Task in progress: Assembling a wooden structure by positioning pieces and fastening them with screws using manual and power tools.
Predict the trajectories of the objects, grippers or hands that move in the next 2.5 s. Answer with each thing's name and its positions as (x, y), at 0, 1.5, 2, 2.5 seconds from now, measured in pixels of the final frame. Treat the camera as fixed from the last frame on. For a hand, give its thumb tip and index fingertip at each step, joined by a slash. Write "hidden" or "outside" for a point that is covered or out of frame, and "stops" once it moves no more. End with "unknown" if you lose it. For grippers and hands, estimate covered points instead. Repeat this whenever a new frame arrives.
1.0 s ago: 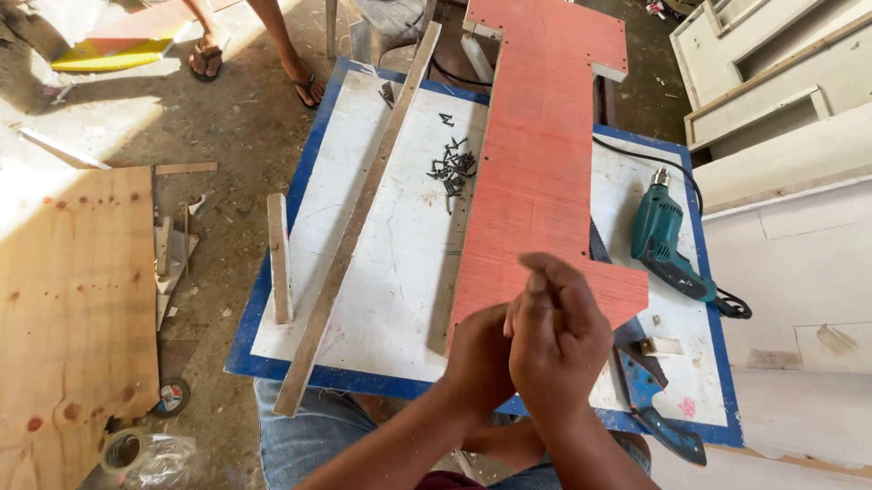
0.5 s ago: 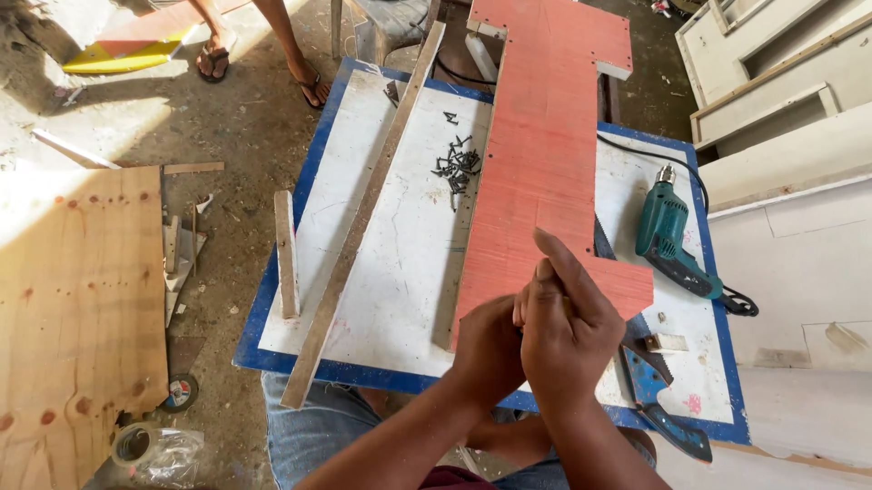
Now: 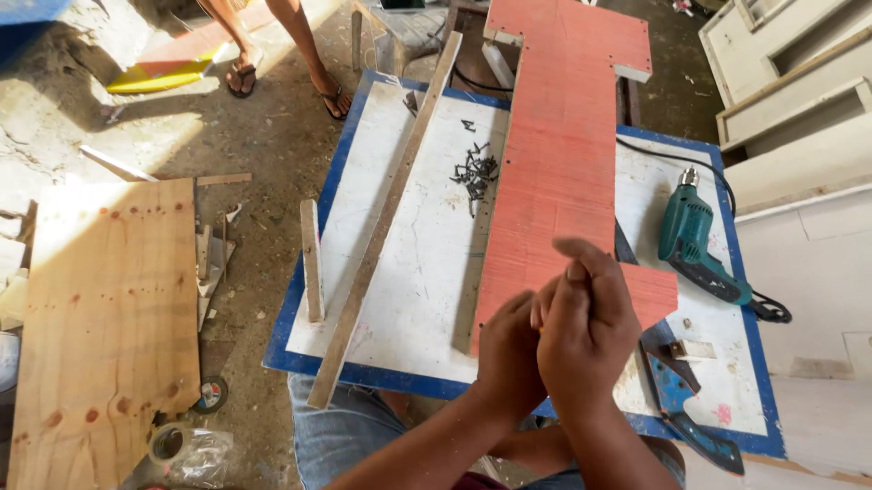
left hand: (553, 327)/(542, 338) (555, 337)/(550, 347) (564, 355)/(558, 358) (556, 336)/(539, 344)
right hand: (586, 267)/(562, 247) (574, 280)/(539, 264) (561, 287)/(528, 270) (545, 302)/(506, 288)

